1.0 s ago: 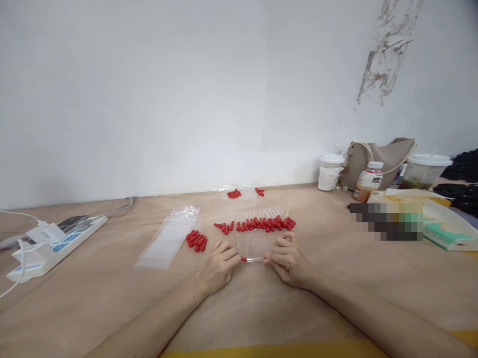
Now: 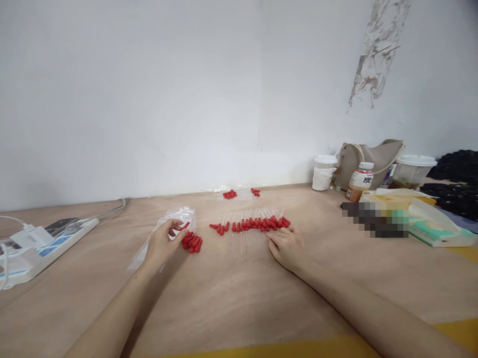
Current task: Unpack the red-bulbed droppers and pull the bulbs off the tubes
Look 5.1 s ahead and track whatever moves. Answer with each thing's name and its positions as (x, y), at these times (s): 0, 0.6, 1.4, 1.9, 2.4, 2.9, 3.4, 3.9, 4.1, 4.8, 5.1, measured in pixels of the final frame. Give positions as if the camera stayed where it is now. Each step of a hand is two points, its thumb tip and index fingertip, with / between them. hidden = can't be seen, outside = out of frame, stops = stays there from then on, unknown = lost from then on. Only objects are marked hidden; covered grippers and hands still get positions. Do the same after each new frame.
red rubber bulb: (219, 228) (219, 228) (219, 228) (219, 229) (224, 238) (231, 253) (241, 258) (242, 264) (242, 265) (230, 254) (193, 225)
clear glass dropper tube: hidden hidden hidden hidden (222, 216) (250, 249) (252, 257) (253, 262) (254, 263) (264, 235) (269, 235)
left hand: (187, 229)/(182, 224) (190, 231)/(184, 231) (206, 227)/(204, 229) (220, 221)/(215, 221) (223, 214)/(220, 212) (237, 253)/(234, 252) (242, 261)/(238, 260) (241, 263)/(233, 270) (240, 265)/(233, 270) (226, 258)/(228, 257) (190, 230)/(193, 225)
right hand: (271, 237)/(267, 240) (263, 249)/(265, 243) (262, 249)/(262, 239) (262, 249)/(260, 237) (263, 248)/(261, 237) (261, 258)/(258, 237) (259, 257)/(257, 259) (263, 261)/(265, 266) (264, 261)/(268, 267) (276, 238)/(272, 242) (275, 236)/(271, 239)

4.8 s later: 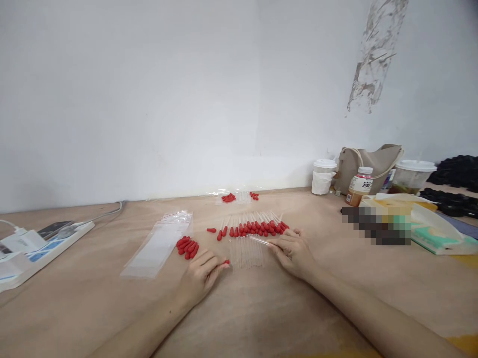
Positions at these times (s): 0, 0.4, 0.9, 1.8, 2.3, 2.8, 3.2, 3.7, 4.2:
red rubber bulb: (226, 262) (188, 231) (180, 233) (182, 243) hidden hidden hidden hidden hidden
red rubber bulb: (211, 230) (211, 230) (211, 230) (211, 230) (211, 230) (212, 222) (214, 249) (180, 232) hidden
left hand: (222, 265)/(224, 264) (186, 235)/(189, 230) (181, 236)/(176, 234) (191, 245)/(189, 242) (205, 233)/(205, 232) (214, 227)/(214, 225) (216, 254)/(219, 247) (185, 230)/(180, 231) (201, 227)/(195, 230)
right hand: (273, 245)/(270, 249) (273, 242)/(269, 246) (263, 261)/(262, 248) (263, 260)/(259, 247) (264, 258)/(259, 243) (267, 252)/(263, 242) (268, 251)/(264, 243) stops

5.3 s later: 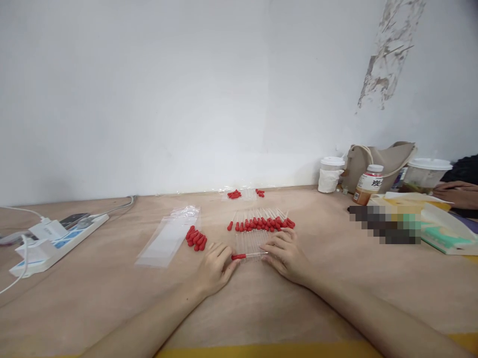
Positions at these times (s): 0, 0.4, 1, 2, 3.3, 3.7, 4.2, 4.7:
red rubber bulb: (239, 257) (241, 261) (222, 256) (188, 224) hidden hidden hidden hidden
clear glass dropper tube: (256, 255) (252, 260) (274, 242) (268, 240) hidden hidden hidden hidden
red rubber bulb: (230, 226) (230, 226) (230, 226) (230, 226) (229, 220) (233, 254) (240, 263) (240, 269)
clear glass dropper tube: (235, 216) (235, 216) (235, 216) (235, 216) (233, 213) (252, 251) (251, 262) (251, 268)
left hand: (238, 260)/(235, 260) (242, 264)/(243, 261) (224, 258)/(229, 260) (189, 225)/(184, 225) (228, 217)/(225, 225) (231, 257)/(227, 261) (241, 266)/(243, 258) (237, 267)/(236, 271)
right hand: (264, 256)/(260, 249) (260, 260)/(258, 262) (280, 245)/(278, 252) (269, 243)/(269, 239) (279, 235)/(275, 231) (266, 260)/(261, 237) (259, 261)/(256, 263) (262, 267)/(262, 272)

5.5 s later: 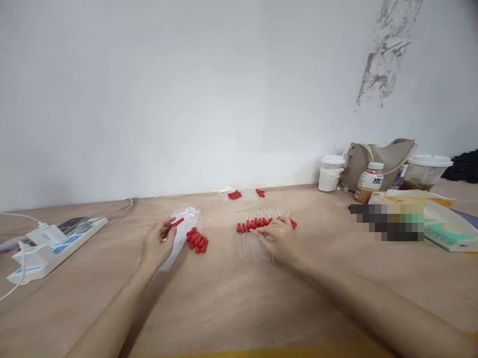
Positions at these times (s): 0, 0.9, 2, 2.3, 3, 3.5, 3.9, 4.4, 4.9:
clear glass dropper tube: (256, 233) (239, 249) hidden hidden hidden hidden hidden hidden hidden
red rubber bulb: (239, 228) (239, 228) (241, 227) (230, 239) (245, 266) (205, 245) (180, 218) (193, 228) (193, 231)
clear glass dropper tube: hidden hidden hidden (246, 236) (254, 265) (278, 228) (262, 231) (242, 245) (237, 247)
right hand: (259, 232)/(256, 235) (233, 260)/(244, 253) (299, 230)/(297, 231) (287, 236)/(287, 222) (261, 263)/(260, 267) (284, 232)/(281, 238) (275, 233)/(269, 230) (244, 243)/(245, 246) (233, 260)/(243, 250)

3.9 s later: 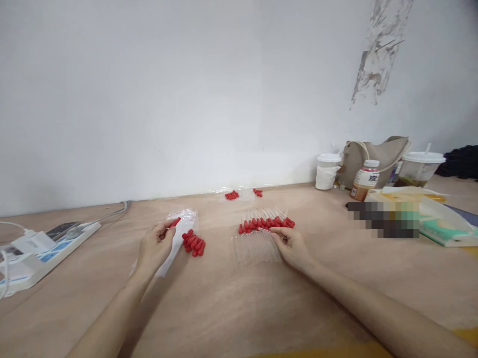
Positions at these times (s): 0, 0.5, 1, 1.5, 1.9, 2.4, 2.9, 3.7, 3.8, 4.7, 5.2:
red rubber bulb: (176, 222) (190, 231) (190, 234) hidden hidden hidden hidden hidden hidden hidden hidden
clear glass dropper tube: (260, 232) (240, 247) (235, 249) hidden hidden hidden hidden hidden hidden hidden hidden
red rubber bulb: (241, 229) (241, 229) (241, 229) (241, 229) (241, 227) (227, 246) (233, 256) (244, 272) (244, 277) (207, 245) (206, 246)
clear glass dropper tube: hidden hidden hidden hidden hidden (246, 240) (253, 255) (253, 270) (255, 276) (279, 241) hidden
left hand: (175, 227)/(177, 220) (188, 235)/(186, 234) (187, 232)/(186, 235) (217, 233)/(213, 237) (246, 232)/(237, 235) (222, 249)/(224, 247) (227, 258)/(228, 259) (237, 272)/(241, 274) (237, 276)/(243, 279) (208, 246)/(212, 244) (208, 246)/(210, 243)
right hand: (274, 234)/(268, 231) (242, 245)/(243, 248) (231, 263)/(242, 252) (277, 226)/(280, 234) (286, 230)/(287, 236) (278, 245)/(276, 221) (263, 261)/(255, 249) (263, 268)/(263, 274) (263, 274)/(264, 280) (285, 240)/(278, 238) (276, 249)/(273, 239)

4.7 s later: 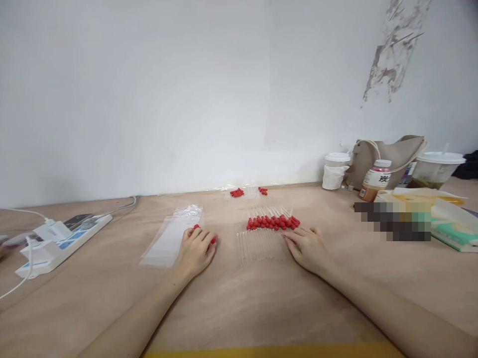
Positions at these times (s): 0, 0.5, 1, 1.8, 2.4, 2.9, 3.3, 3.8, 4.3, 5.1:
red rubber bulb: (249, 226) (249, 226) (249, 226) (244, 220) (248, 252) (251, 263) (251, 268) (203, 224) (208, 236) hidden
clear glass dropper tube: hidden hidden hidden (257, 214) (260, 252) (259, 263) (260, 267) (291, 229) (286, 242) hidden
left hand: (214, 240)/(217, 238) (214, 241)/(215, 238) (232, 240)/(232, 233) (241, 219)/(240, 222) (243, 256)/(241, 257) (253, 266)/(253, 263) (248, 267)/(248, 272) (200, 230)/(207, 220) (211, 236)/(211, 236) (242, 236)/(241, 234)
right hand: (290, 238)/(283, 236) (280, 246)/(277, 236) (289, 234)/(285, 231) (290, 232)/(287, 229) (265, 262)/(260, 251) (265, 264)/(261, 264) (270, 267)/(266, 270) (297, 231)/(291, 228) (290, 237)/(283, 235) (287, 235)/(285, 236)

